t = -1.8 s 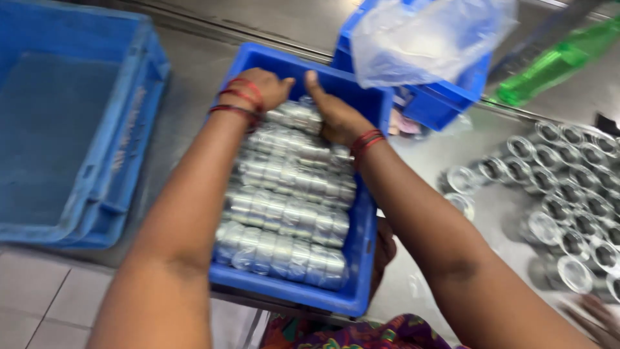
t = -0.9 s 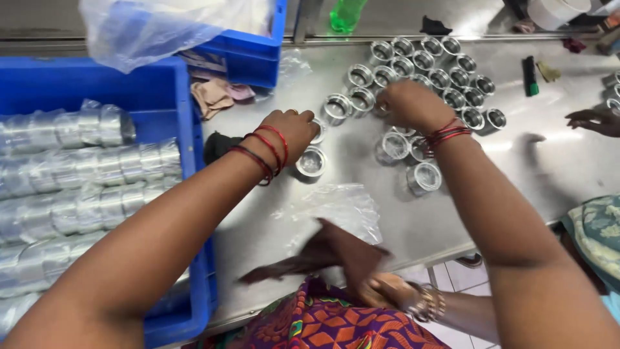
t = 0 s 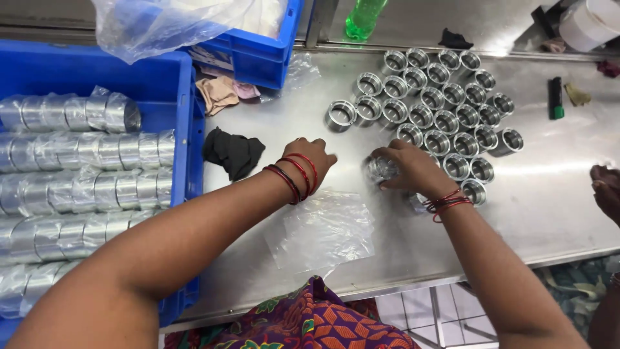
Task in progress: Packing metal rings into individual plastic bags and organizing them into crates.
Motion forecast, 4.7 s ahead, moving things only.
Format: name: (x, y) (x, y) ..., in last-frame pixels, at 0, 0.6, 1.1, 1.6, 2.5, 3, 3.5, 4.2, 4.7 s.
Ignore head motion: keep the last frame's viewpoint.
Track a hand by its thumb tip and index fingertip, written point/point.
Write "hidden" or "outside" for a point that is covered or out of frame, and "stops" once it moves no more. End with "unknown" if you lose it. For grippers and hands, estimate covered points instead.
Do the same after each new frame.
bagged metal ring: (265, 119) (204, 88) hidden hidden hidden hidden hidden hidden hidden
bagged metal ring: (260, 130) (219, 88) (153, 105) hidden hidden hidden hidden hidden hidden
bagged metal ring: (380, 169) (213, 94) (139, 104) hidden hidden hidden hidden hidden hidden
bagged metal ring: (418, 203) (418, 203) (418, 203) (388, 179) (331, 135) outside (18, 87) hidden hidden
shiny metal ring: (340, 115) (340, 115) (340, 115) (340, 115) (340, 115) (340, 115) (340, 115) (340, 115) (364, 167)
left hand: (311, 176)/(325, 157) (219, 126)/(216, 59) (164, 134)/(157, 90) (175, 124)/(173, 89) (73, 110)/(72, 107) outside (50, 91)/outside (103, 96)/(41, 45) (348, 244)/(342, 237)
right hand: (383, 188)/(373, 155) (226, 124)/(225, 57) (155, 130)/(145, 85) (304, 106)/(285, 95) (345, 143)/(354, 120) (36, 105)/(18, 69) (73, 87)/(63, 83) (337, 128)/(339, 100) (359, 187)/(357, 154)

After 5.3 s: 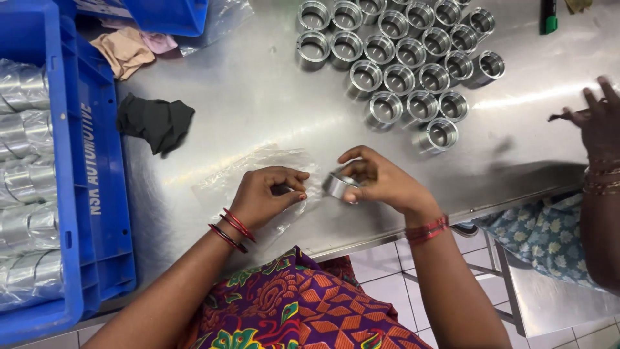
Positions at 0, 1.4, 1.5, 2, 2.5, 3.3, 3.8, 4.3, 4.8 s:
shiny metal ring: (342, 187) (333, 119) stops
shiny metal ring: (385, 110) (385, 110) (383, 112) (372, 137) (336, 186) (357, 185) (312, 181) (322, 166) (341, 178)
small clear plastic bag: (281, 179) (333, 118) stops
small clear plastic bag: hidden (269, 173) (269, 173) (280, 170) (284, 174) (286, 175) (301, 180) (338, 178) (337, 185)
left hand: (302, 198)/(302, 191) (312, 196)/(309, 196) (312, 196)/(308, 195) (313, 186)/(309, 183) (313, 194)/(311, 187) (310, 190)/(310, 185) (305, 180)/(307, 170) (342, 162)/(338, 159) (323, 195)/(325, 186)
right hand: (349, 198)/(343, 157) (361, 144)/(379, 111) (372, 123)/(401, 101) (358, 146)/(390, 114) (348, 196)/(339, 159) (365, 194)/(365, 163) (338, 183)/(337, 162) (313, 180)/(326, 142) (352, 183)/(339, 175)

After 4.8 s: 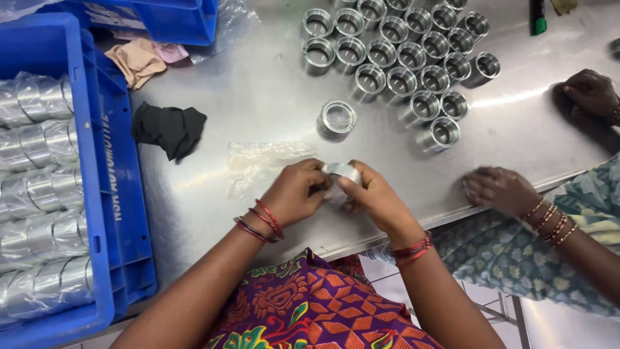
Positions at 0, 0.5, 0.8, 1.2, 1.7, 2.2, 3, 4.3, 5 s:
shiny metal ring: (342, 177) (298, 99) stops
shiny metal ring: (443, 134) (402, 153) (380, 164) (354, 177) (317, 196) (300, 186) (360, 142) (348, 129) (348, 129)
shiny metal ring: (423, 107) hidden hidden hidden hidden hidden hidden (328, 190) (250, 193)
small clear plastic bag: (339, 184) (299, 97) stops
small clear plastic bag: hidden (295, 182) (297, 181) (297, 185) (301, 187) (320, 188) (360, 141) (350, 127) (350, 127)
small clear plastic bag: hidden hidden hidden hidden hidden hidden (284, 181) (267, 189) (275, 186)
left hand: (325, 195)/(327, 187) (303, 169)/(302, 170) (310, 190)/(307, 187) (305, 192)/(307, 190) (301, 193)/(299, 188) (296, 174)/(295, 176) (318, 181)/(311, 172) (294, 188)/(294, 184) (257, 205)/(254, 200)
right hand: (353, 182)/(340, 176) (370, 152)/(372, 128) (412, 139)/(422, 133) (358, 192)/(362, 153) (323, 201)/(326, 171) (294, 204)/(295, 165) (362, 158)/(369, 137) (337, 204)/(333, 167) (272, 181)/(265, 166)

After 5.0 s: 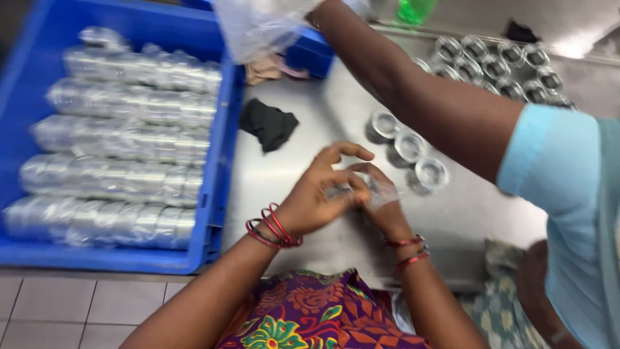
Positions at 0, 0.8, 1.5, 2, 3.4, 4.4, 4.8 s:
small blue bin: (295, 48) (295, 48) (295, 48) (295, 48) outside outside outside
shiny metal ring: (407, 149) (407, 149) (407, 149) (407, 149) (407, 149) (345, 115) (196, 34)
shiny metal ring: (384, 127) (384, 127) (384, 127) (384, 127) (165, 16) (181, 31) (176, 26)
shiny metal ring: (355, 188) (125, 1) hidden hidden (123, 20) stops
small clear plastic bag: (409, 147) (409, 147) (409, 147) (409, 147) (409, 147) (345, 115) (196, 34)
small clear plastic bag: (385, 125) (385, 125) (385, 125) (385, 125) (166, 16) (181, 31) (176, 26)
small clear plastic bag: (368, 191) (123, 2) hidden hidden (123, 20) stops
left hand: (366, 199)/(362, 194) (40, 19)/(40, 3) (129, 56)/(134, 25) (164, 59)/(157, 23) (167, 53)/(158, 15) (172, 56)/(179, 28) (174, 54)/(181, 27)
right hand: (350, 188)/(348, 172) (136, 9)/outside (138, 21)/(146, 21) (331, 100)/(329, 75) (175, 10)/outside (344, 135)/(348, 104) (219, 49)/(180, 16)

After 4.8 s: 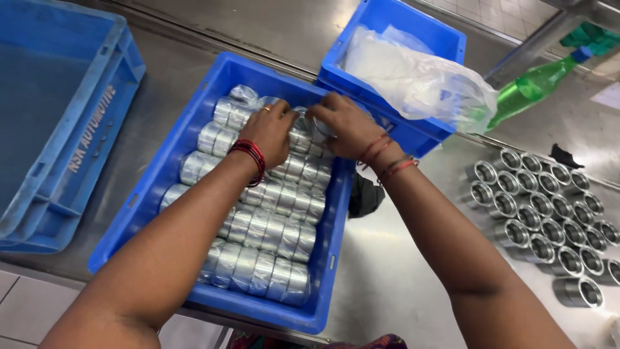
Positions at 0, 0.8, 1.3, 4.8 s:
left hand: (282, 132)/(294, 112) (304, 156)/(316, 113) (294, 150)/(309, 114) unknown
right hand: (328, 139)/(309, 110) (316, 119)/(334, 69) (324, 120)/(341, 92) (522, 265)/(519, 250)

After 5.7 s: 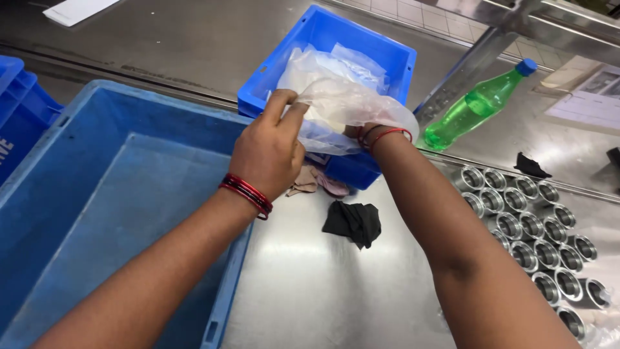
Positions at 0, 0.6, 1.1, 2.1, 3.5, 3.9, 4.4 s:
large translucent plastic bag: (344, 107) (332, 101) (331, 102) (345, 100) (349, 89) (348, 96) (339, 95)
left hand: (293, 138)/(305, 106) (284, 153)/(316, 111) (288, 157)/(320, 111) (283, 147)/(310, 103) (288, 141)/(307, 79) (283, 130)/(306, 81) (271, 129)/(294, 76)
right hand: (333, 110)/(312, 89) (332, 97)/(325, 86) (330, 108)/(333, 108) (326, 108)/(324, 86) (311, 92)/(309, 88) (314, 83)/(312, 79) (343, 113)/(335, 102)

